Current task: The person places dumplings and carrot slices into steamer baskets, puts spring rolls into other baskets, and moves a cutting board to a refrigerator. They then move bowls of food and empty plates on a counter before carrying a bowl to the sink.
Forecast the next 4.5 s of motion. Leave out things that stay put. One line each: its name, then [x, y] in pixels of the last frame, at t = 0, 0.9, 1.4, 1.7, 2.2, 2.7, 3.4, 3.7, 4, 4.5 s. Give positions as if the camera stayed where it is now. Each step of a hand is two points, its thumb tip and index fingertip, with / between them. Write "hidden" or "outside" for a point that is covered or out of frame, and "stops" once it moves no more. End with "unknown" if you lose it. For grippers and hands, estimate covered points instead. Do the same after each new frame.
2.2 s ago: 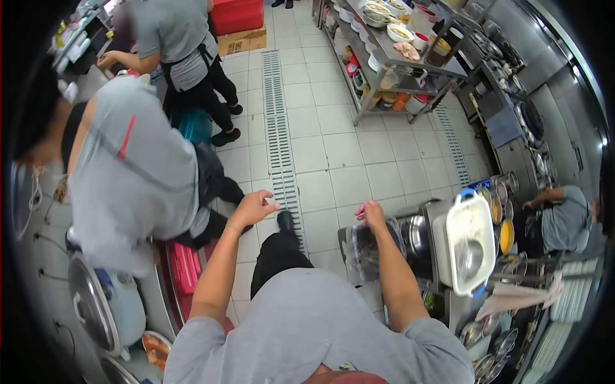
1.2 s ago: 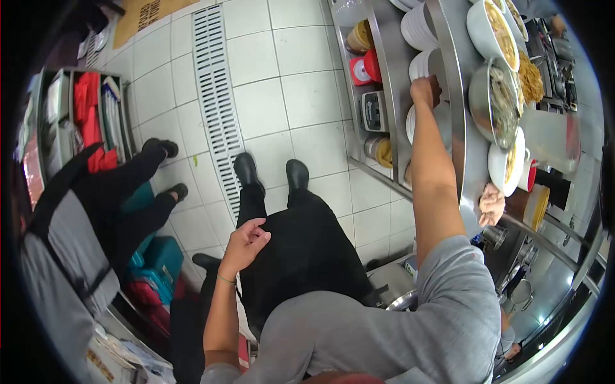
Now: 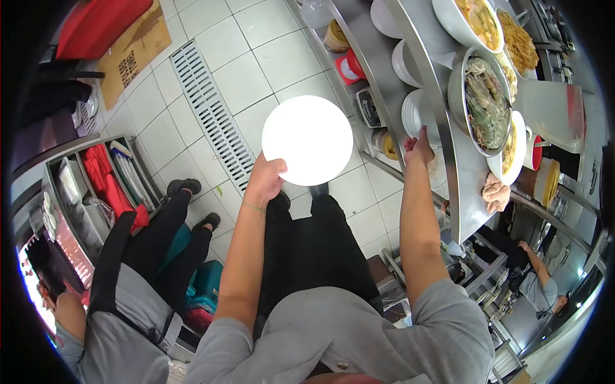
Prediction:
round white bowl: [307, 140] [181, 189] [96, 31] hidden hidden hidden hidden hidden hidden hidden
small white plate: [417, 114] [371, 151] outside hidden outside stops
left hand: [285, 167]/[288, 140] [159, 229]/[143, 181] [63, 97]/[72, 45] unknown
right hand: [422, 127]/[417, 135] [388, 171]/[394, 159] outside unknown

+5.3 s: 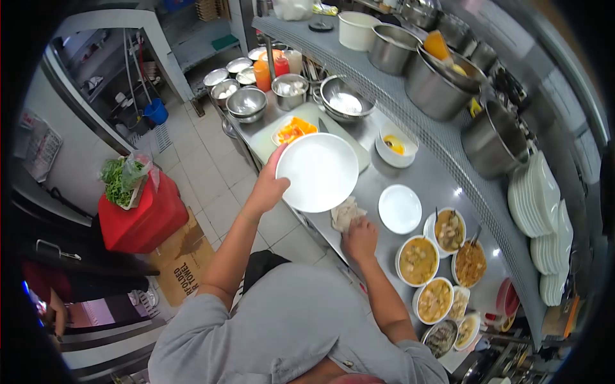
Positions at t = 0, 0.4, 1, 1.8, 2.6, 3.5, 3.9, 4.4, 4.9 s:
round white bowl: [317, 172] [230, 124] [174, 90] [187, 93] [311, 140] [419, 202] [418, 208] [430, 196] [436, 183]
small white plate: [400, 209] [400, 209] [400, 209] [400, 209] [400, 209] [400, 209] [401, 222] [417, 199] [431, 191]
white paper napkin: hidden hidden outside outside [387, 196] hidden hidden hidden hidden
left hand: [284, 183]/[286, 147] [228, 157]/[237, 137] [179, 131]/[190, 120] [178, 121]/[188, 116] [274, 141]/[290, 133] [391, 191]/[395, 185] [395, 196]/[385, 183] [334, 166]/[337, 160] [265, 173]/[268, 164]
right hand: [350, 230]/[356, 223] [326, 185]/[328, 175] outside outside [410, 209]/[410, 210] [372, 235]/[375, 236] [390, 225]/[388, 225] [419, 199]/[417, 198] [422, 191]/[420, 190]

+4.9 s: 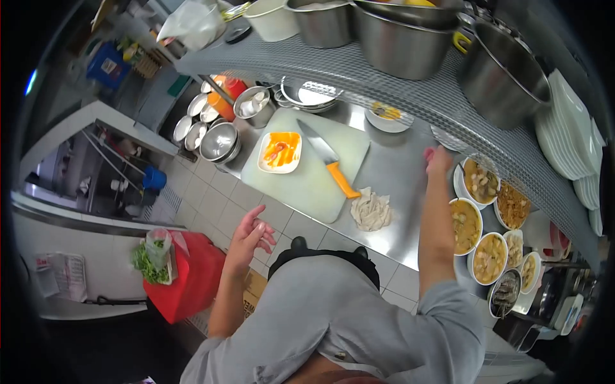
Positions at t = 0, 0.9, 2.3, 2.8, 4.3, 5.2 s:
crumpled beige rag: [371, 210] [366, 223] [382, 226] [382, 226] hidden hidden
square white dish with orange sauce: [280, 152] [280, 152] [280, 152] [280, 152] [144, 187] [102, 177]
left hand: [261, 223]/[262, 207] [353, 224]/[359, 226] [239, 194]/[245, 199] [263, 167]/[265, 172] [143, 203]/[146, 202] [104, 189]/[107, 188]
right hand: [437, 147]/[434, 146] [341, 237]/[348, 236] [326, 257]/[333, 251] [358, 280]/[362, 277] [157, 197]/[161, 194] [117, 157]/[120, 157]

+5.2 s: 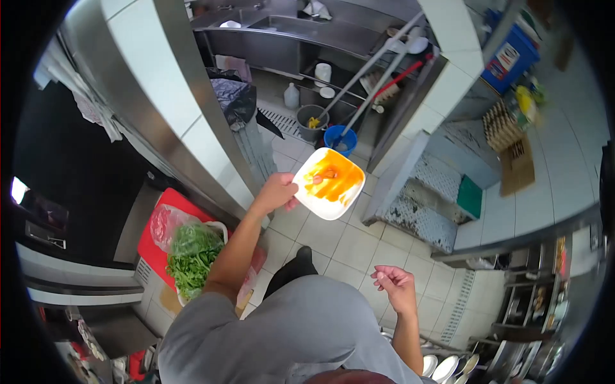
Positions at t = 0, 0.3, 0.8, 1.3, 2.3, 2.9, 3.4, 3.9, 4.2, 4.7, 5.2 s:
square white dish with orange sauce: [328, 183] [330, 105] [271, 53] [235, 49] [205, 13] [208, 31] hidden hidden hidden hidden hidden
left hand: [296, 184]/[299, 189] [303, 115]/[307, 120] [255, 68]/[259, 70] [224, 59]/[227, 60] [201, 21]/[202, 22] [209, 35]/[209, 37] [259, 23]/[266, 19] [319, 16]/[319, 17] [352, 67]/[361, 69] [411, 118]/[420, 129] [480, 221]/[483, 230]
right hand: [379, 275]/[377, 269] [378, 175]/[376, 176] [305, 67]/[304, 70] [285, 36]/[285, 38] [273, 32]/[276, 30] [258, 29]/[264, 30] [263, 17]/[269, 18] [301, 30]/[307, 34] [330, 65]/[335, 67] [325, 143]/[320, 155] [399, 287]/[393, 295]

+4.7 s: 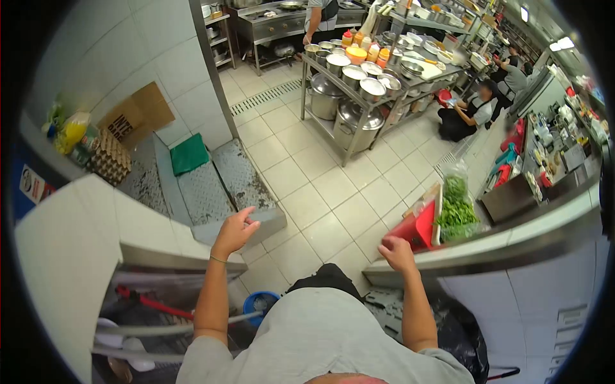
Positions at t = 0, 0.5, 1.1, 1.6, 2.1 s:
long white towel: [371, 19] [371, 19] [371, 19] [378, 18] [353, 4]
left hand: [257, 224]/[252, 209] [283, 90]/[279, 86] [288, 31]/[286, 29] [312, 14]/[312, 12] outside/[352, 1]
right hand: [380, 247]/[385, 240] [371, 114]/[374, 115] [350, 25]/[354, 29] [362, 24]/[366, 28] outside

